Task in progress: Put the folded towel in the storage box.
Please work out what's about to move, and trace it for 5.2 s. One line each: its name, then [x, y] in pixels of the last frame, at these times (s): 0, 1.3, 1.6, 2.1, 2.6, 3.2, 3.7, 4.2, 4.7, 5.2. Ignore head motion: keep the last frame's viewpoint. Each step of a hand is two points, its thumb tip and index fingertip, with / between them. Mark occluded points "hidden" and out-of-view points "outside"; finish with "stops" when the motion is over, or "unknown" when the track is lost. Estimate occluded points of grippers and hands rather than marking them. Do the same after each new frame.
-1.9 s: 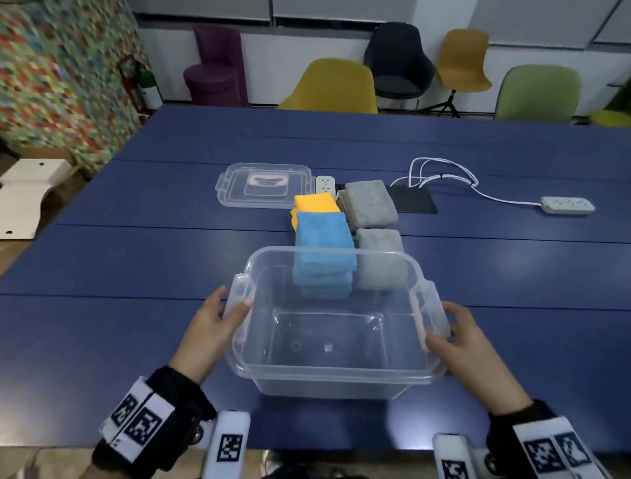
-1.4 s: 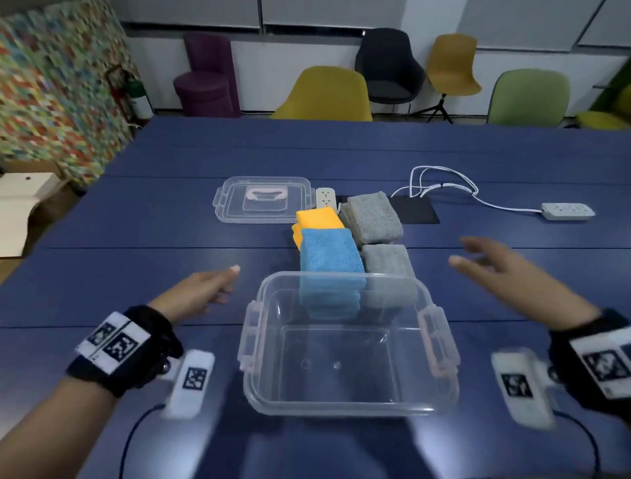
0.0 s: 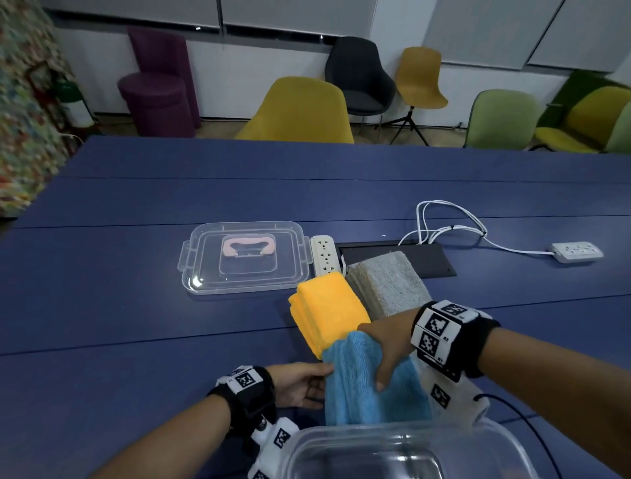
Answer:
blue folded towel: [373, 383] [371, 381] [377, 374] [437, 371] outside outside outside outside outside hidden
blue folded towel: [354, 387] [354, 387] [354, 387] [354, 387] [354, 387] [354, 387] [354, 387] [360, 381] [369, 309] outside
left hand: [340, 366]/[343, 377] [336, 359]/[331, 370] [353, 324]/[351, 345] [414, 369]/[396, 315] [272, 354]/[280, 361] [314, 363]/[306, 375] [358, 365]/[343, 378] [350, 385]/[346, 379] [357, 292]/[353, 286] [296, 311]/[288, 325]
right hand: [371, 398]/[351, 375] [390, 382]/[354, 366] [401, 367]/[367, 362] [440, 371]/[401, 355] outside outside [331, 446]/[316, 429] outside/[328, 460] [388, 304]/[368, 268] outside/[397, 478]

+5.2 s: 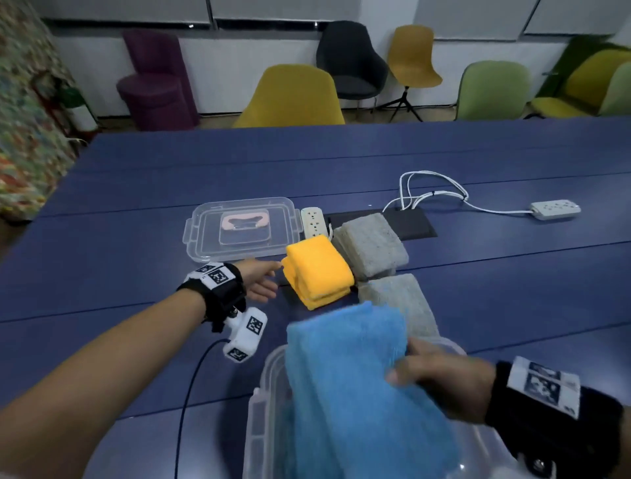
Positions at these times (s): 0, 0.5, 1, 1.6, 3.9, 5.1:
blue folded towel: [363, 400] [319, 426] [315, 422] [298, 423] stops
yellow folded towel: [317, 270] [305, 262] [301, 256] outside [386, 457] hidden
left hand: [284, 265]/[278, 278] [310, 255]/[290, 268] [305, 254]/[294, 262] [350, 280]/[355, 285] outside/[282, 478] [386, 301]/[376, 307]
right hand: [391, 395]/[349, 354] [306, 434]/[289, 395] [313, 438]/[310, 386] [436, 273]/[378, 311] [397, 408]/[382, 396] [405, 307]/[393, 310]

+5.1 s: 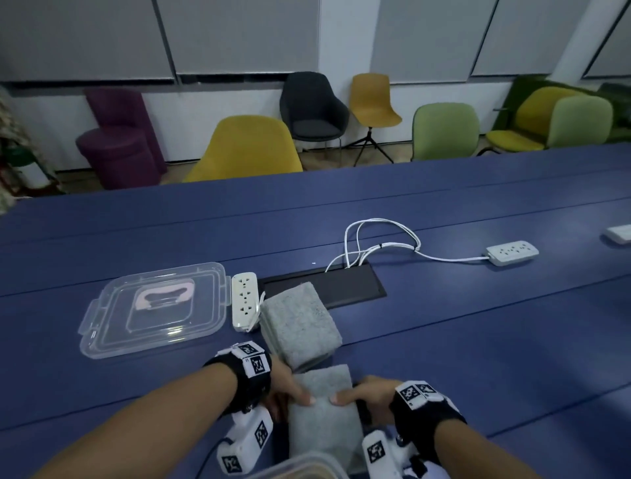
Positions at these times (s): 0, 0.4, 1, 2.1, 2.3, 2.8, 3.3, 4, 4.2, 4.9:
gray folded towel: [324, 415] [350, 385] outside outside outside outside outside stops
gray folded towel: [300, 324] [300, 324] [300, 324] [300, 324] [300, 324] [300, 324] [300, 324] [301, 326] [300, 325] [260, 399]
left hand: [315, 401]/[306, 407] [338, 382]/[323, 371] outside outside outside outside [204, 448]/[187, 451] [289, 314]/[268, 338] [296, 308]/[283, 330] [210, 352]/[246, 351]
right hand: [330, 419]/[330, 407] [356, 374]/[343, 352] outside outside outside outside [268, 424]/[273, 420] [290, 315]/[304, 323] [292, 315]/[301, 326] [270, 343]/[260, 360]

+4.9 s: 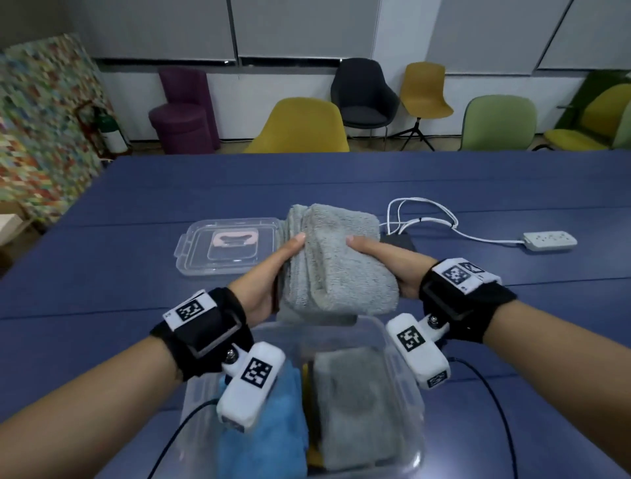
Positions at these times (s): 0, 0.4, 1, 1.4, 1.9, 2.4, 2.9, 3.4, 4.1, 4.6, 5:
gray folded towel: [343, 262] [313, 400] outside [354, 470] outside stops
gray folded towel: hidden hidden [286, 362] [261, 350] [285, 349] [305, 348] [266, 392] [277, 389] [264, 403] [258, 338] [346, 368]
left hand: [305, 242]/[325, 248] [271, 345]/[292, 351] [278, 367]/[279, 354] [229, 354]/[237, 358] [251, 350]/[268, 346] [250, 333]/[284, 339] [239, 358]/[261, 364] [276, 450]/[292, 347] [255, 398]/[273, 354] [215, 330]/[218, 332] [299, 450]/[296, 400]
right hand: [343, 243]/[333, 258] [307, 341]/[289, 307] [339, 367]/[310, 351] [354, 383]/[352, 371] [323, 353]/[310, 326] [301, 349]/[280, 334] [253, 395]/[242, 383] [321, 400]/[322, 344] [288, 437]/[294, 357] [264, 360]/[245, 332] [344, 475]/[345, 418]

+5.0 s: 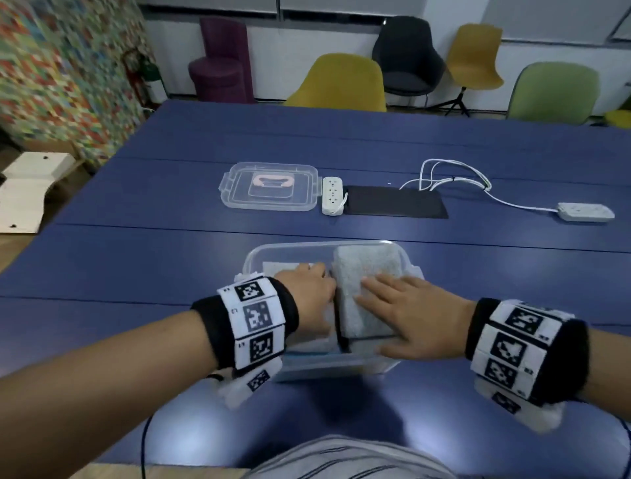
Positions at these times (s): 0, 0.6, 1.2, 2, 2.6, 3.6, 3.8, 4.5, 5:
clear lid with pink handle: [270, 186] [270, 186] [270, 186] [270, 186] [270, 186] [270, 137] [278, 94] [327, 201] [327, 230]
gray folded towel: [370, 289] [366, 249] [366, 249] [366, 249] [366, 249] [366, 249] [366, 249] [366, 249] hidden
left hand: [332, 322]/[331, 291] [309, 338]/[304, 270] [320, 259]/[324, 215] [301, 194]/[297, 185] [231, 134]/[224, 136] [213, 112]/[211, 124] [205, 57]/[214, 101] [250, 198]/[244, 182] [259, 222]/[247, 206]
right hand: [369, 338]/[371, 308] [361, 333]/[354, 266] [340, 264]/[343, 220] [335, 177]/[332, 164] [323, 146]/[329, 139] [325, 126]/[325, 135] [347, 88]/[342, 94] unknown

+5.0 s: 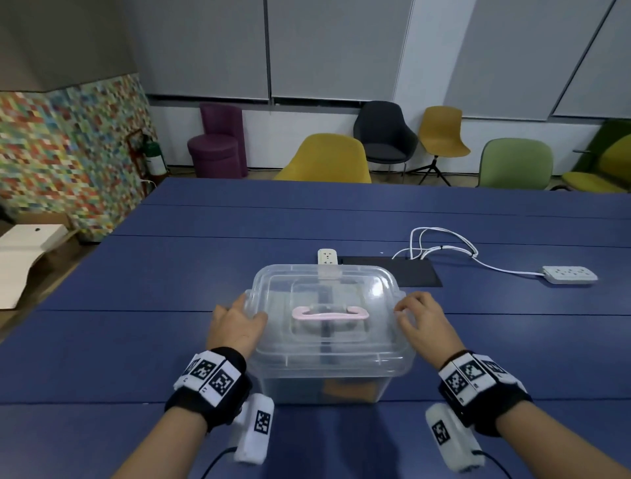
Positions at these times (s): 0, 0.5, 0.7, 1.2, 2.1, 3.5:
left hand: [260, 311]/[247, 293] [256, 302]/[246, 299] [258, 305]/[247, 303] [263, 296]/[236, 292] [264, 296]/[254, 305] [256, 294]/[248, 286]
right hand: [396, 312]/[395, 311] [397, 333]/[396, 316] [398, 329]/[396, 310] [393, 304]/[391, 286] [385, 307]/[373, 322] [395, 304]/[401, 310]

